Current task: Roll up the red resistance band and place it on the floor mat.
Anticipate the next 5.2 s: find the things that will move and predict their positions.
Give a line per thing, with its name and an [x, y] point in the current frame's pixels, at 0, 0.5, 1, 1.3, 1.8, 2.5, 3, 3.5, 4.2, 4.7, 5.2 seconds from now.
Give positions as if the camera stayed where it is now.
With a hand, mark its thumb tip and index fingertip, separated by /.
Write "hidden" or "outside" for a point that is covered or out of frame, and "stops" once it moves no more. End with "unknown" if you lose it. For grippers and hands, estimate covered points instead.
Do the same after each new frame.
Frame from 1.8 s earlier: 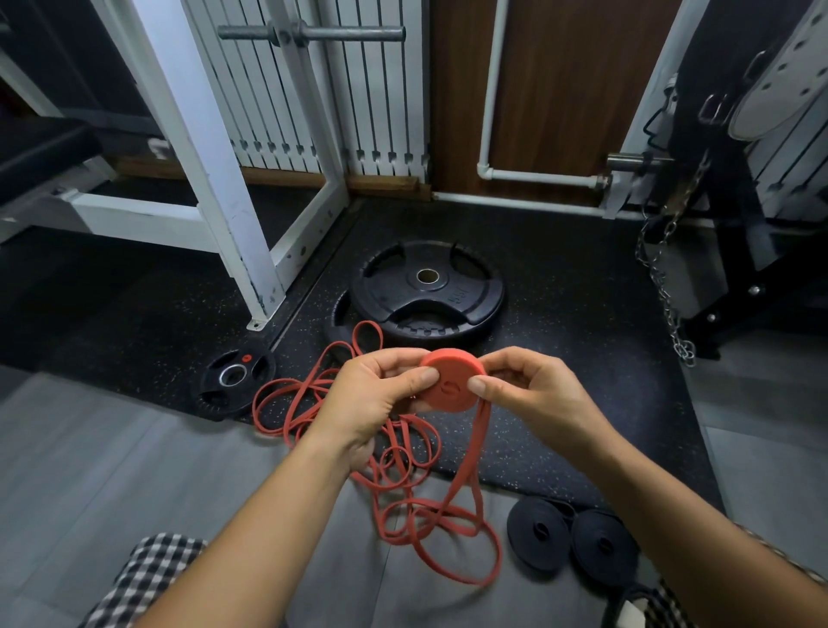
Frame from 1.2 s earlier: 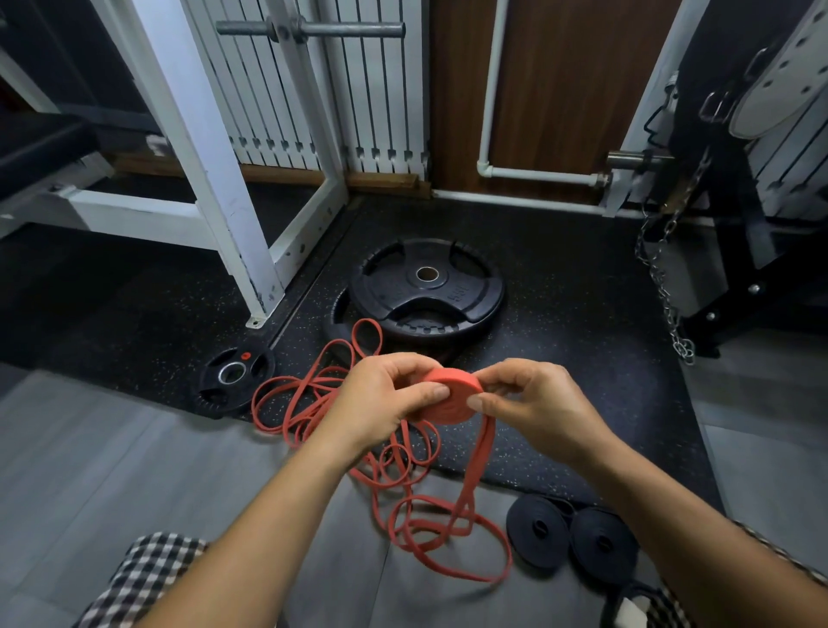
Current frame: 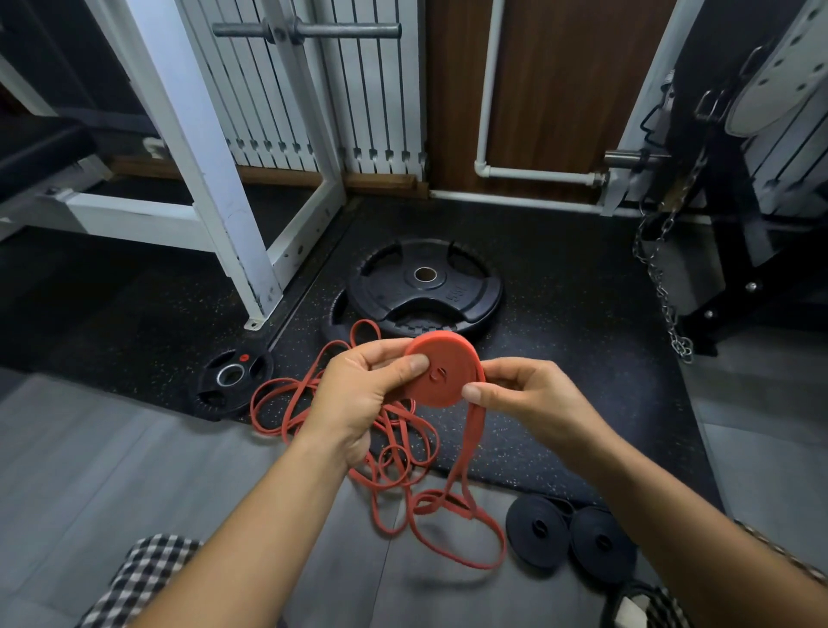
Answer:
red resistance band: [441, 369] [445, 402] [443, 386] [438, 362] [440, 404] [441, 385] [432, 380] [434, 412] [438, 375] [437, 399] [436, 392]
left hand: [431, 363]/[430, 343] [444, 386]/[449, 372] [437, 376]/[440, 356] [420, 352]/[423, 333] [443, 389]/[447, 379] [438, 368]/[439, 348] [427, 354]/[428, 343] [449, 388]/[446, 361] [428, 352]/[426, 345] [441, 369]/[436, 361] [433, 362]/[427, 344]
right hand: [456, 391]/[450, 375] [458, 406]/[451, 394] [462, 394]/[458, 379] [459, 377]/[447, 373] [454, 404]/[452, 399] [457, 387]/[448, 378] [449, 392]/[439, 381] [449, 419]/[449, 418] [460, 372]/[449, 371] [452, 395]/[443, 378] [457, 389]/[449, 390]

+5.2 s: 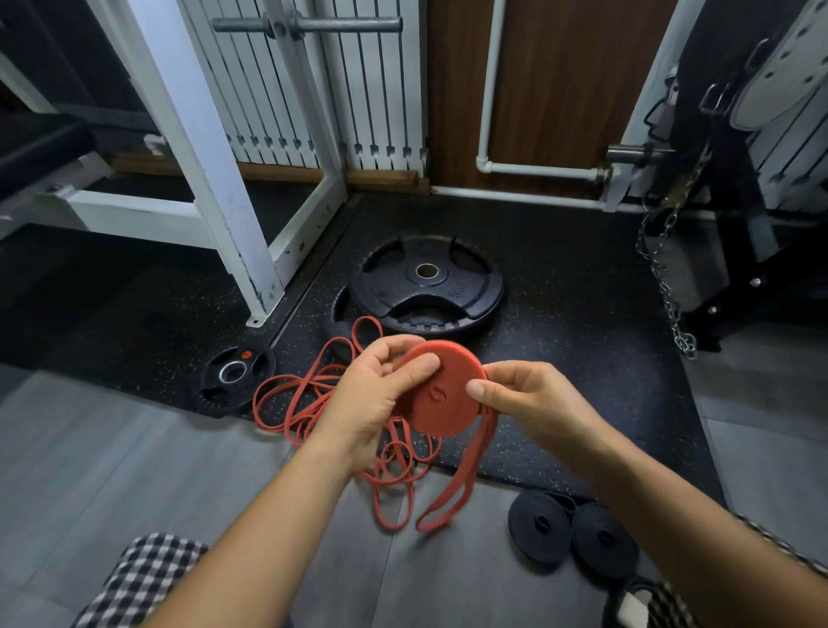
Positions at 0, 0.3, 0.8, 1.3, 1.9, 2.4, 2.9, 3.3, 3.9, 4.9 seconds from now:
red resistance band: [440, 388] [443, 401] [427, 377] [432, 408] [436, 371] [436, 402] [425, 364] [430, 399] [432, 373] [439, 391]
left hand: [436, 358]/[430, 340] [449, 373]/[443, 364] [412, 346]/[406, 343] [444, 383]/[440, 375] [422, 336]/[417, 334] [450, 377]/[449, 367] [401, 325]/[410, 324] [438, 377]/[420, 329] [427, 340]/[418, 340] [432, 346]/[432, 345]
right hand: [460, 385]/[452, 386] [457, 391]/[448, 380] [457, 374]/[440, 374] [448, 399]/[439, 389] [462, 372]/[447, 373] [460, 393]/[449, 381] [458, 376]/[438, 387] [455, 398]/[451, 406] [471, 359]/[453, 352] [474, 367]/[456, 367]

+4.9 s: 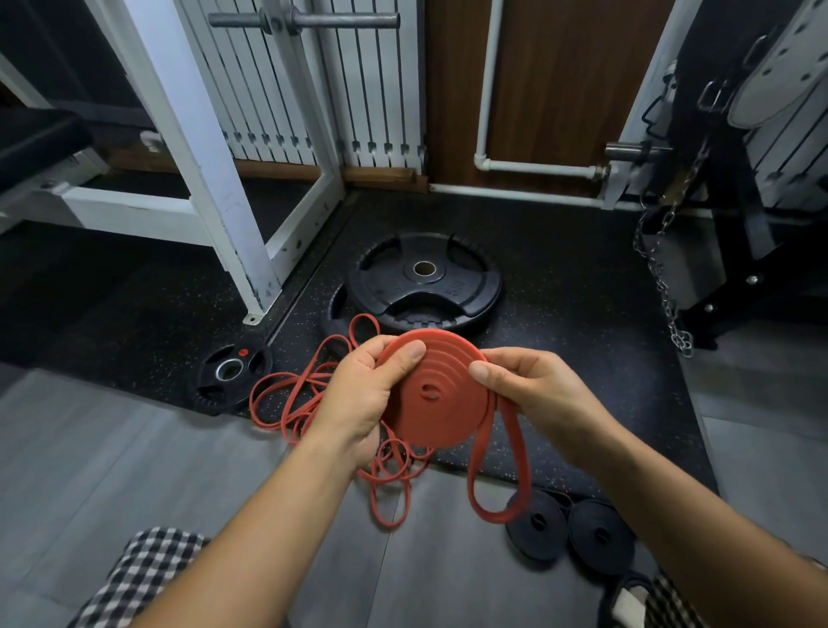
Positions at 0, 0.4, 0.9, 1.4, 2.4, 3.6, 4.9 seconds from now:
red resistance band: [433, 388] [428, 370] [438, 420] [430, 403] [396, 381] [425, 428] [422, 369]
left hand: [427, 343]/[427, 342] [406, 329]/[408, 328] [455, 383]/[441, 379] [437, 363]/[434, 358] [387, 337]/[395, 325] [450, 392]/[460, 375] [391, 330]/[390, 331]
right hand: [468, 364]/[451, 364] [471, 360]/[451, 366] [469, 390]/[458, 394] [474, 373]/[458, 380] [491, 378]/[503, 373] [464, 383]/[447, 351] [471, 369]/[447, 350]

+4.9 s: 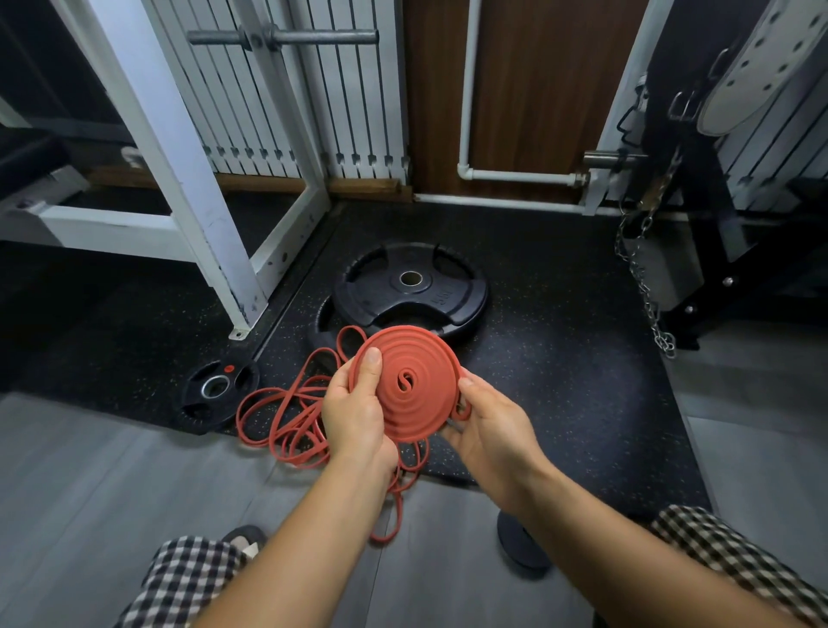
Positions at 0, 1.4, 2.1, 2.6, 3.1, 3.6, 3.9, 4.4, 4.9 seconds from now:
red resistance band: [406, 382] [440, 519] [439, 509] stops
red resistance band: [404, 464] [404, 464] [404, 464] [404, 464] [386, 392] [207, 529] hidden hidden hidden
left hand: [374, 345]/[373, 346] [412, 526]/[413, 523] [446, 521]/[420, 489] [428, 490]/[422, 466] [417, 434]/[407, 433] [360, 327]/[363, 322] [301, 355]/[303, 332] [362, 386]/[359, 365] [382, 388]/[393, 374]
right hand: [455, 381]/[431, 362] [458, 511]/[458, 492] [458, 505]/[468, 489] [454, 493]/[455, 475] [457, 467]/[449, 451] [356, 384]/[367, 322] [330, 393]/[325, 381] [382, 393]/[368, 379] [400, 380]/[385, 377]

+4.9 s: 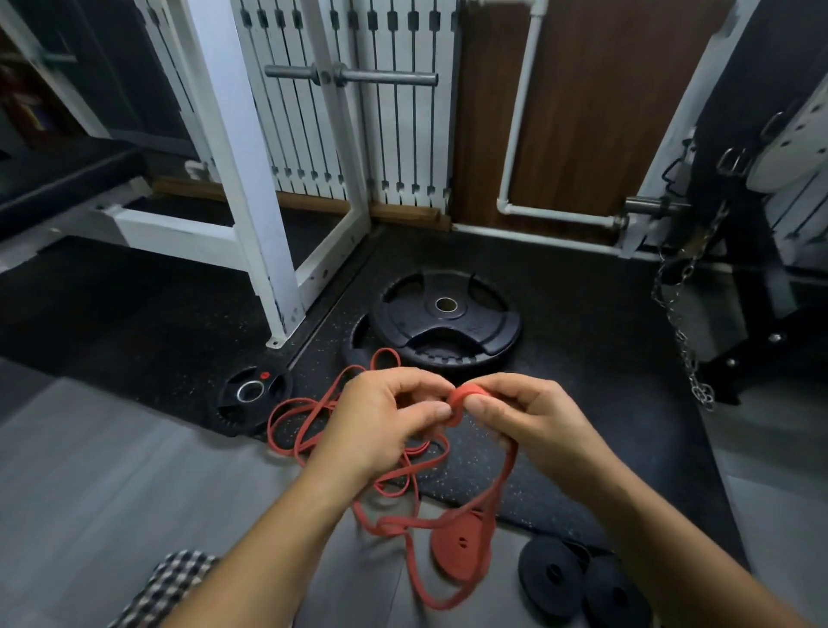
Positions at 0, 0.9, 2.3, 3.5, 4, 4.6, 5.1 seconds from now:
red resistance band: [466, 398] [455, 386] [468, 402] [453, 374] [452, 414] [451, 408] [446, 385]
left hand: [445, 409]/[459, 396] [455, 396]/[455, 380] [466, 412]/[471, 394] [445, 371]/[444, 355] [446, 420]/[459, 400] [449, 409]/[453, 382] [437, 376]/[443, 366]
right hand: [463, 402]/[450, 398] [461, 401]/[447, 380] [468, 407]/[461, 399] [464, 397]/[447, 379] [452, 427]/[448, 416] [455, 417]/[446, 407] [460, 395]/[446, 379]

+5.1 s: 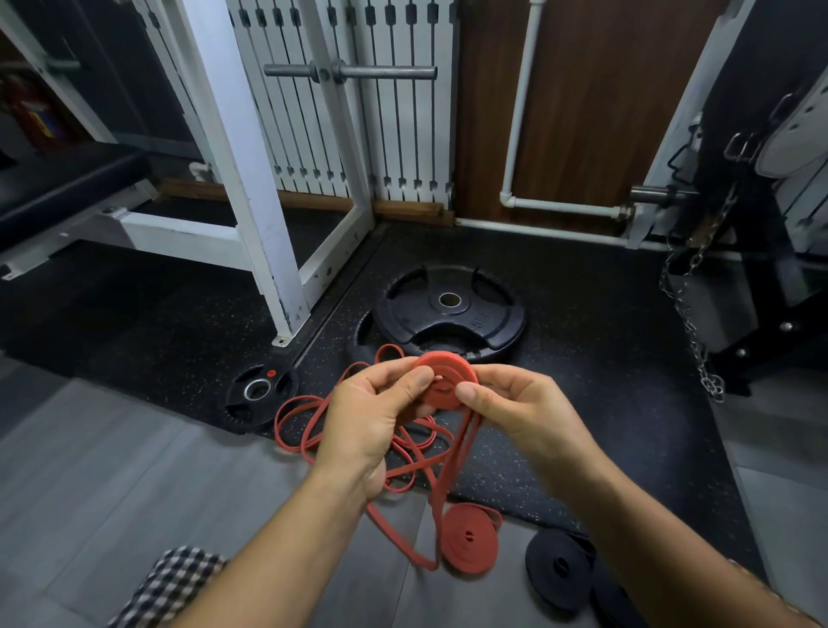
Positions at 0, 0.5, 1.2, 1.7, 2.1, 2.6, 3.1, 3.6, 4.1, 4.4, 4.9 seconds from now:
red resistance band: [444, 379] [448, 391] [444, 399] [443, 414] [438, 392] [443, 410] [438, 399] [440, 402] [449, 374] [449, 376] [448, 409]
left hand: [433, 371]/[439, 360] [438, 388]/[443, 372] [439, 395]/[444, 375] [439, 413]/[447, 383] [432, 385]/[438, 367] [433, 403]/[438, 370] [432, 389]/[437, 376] [439, 391]/[443, 374] [443, 366]/[447, 351] [440, 371]/[448, 357] [445, 391]/[445, 376]
right hand: [456, 390]/[442, 374] [454, 403]/[446, 383] [453, 402]/[444, 384] [455, 415]/[448, 418] [451, 411]/[448, 392] [451, 415]/[440, 404] [451, 403]/[444, 386] [452, 402]/[446, 382] [458, 373]/[451, 355] [465, 378]/[454, 362] [457, 398]/[448, 379]

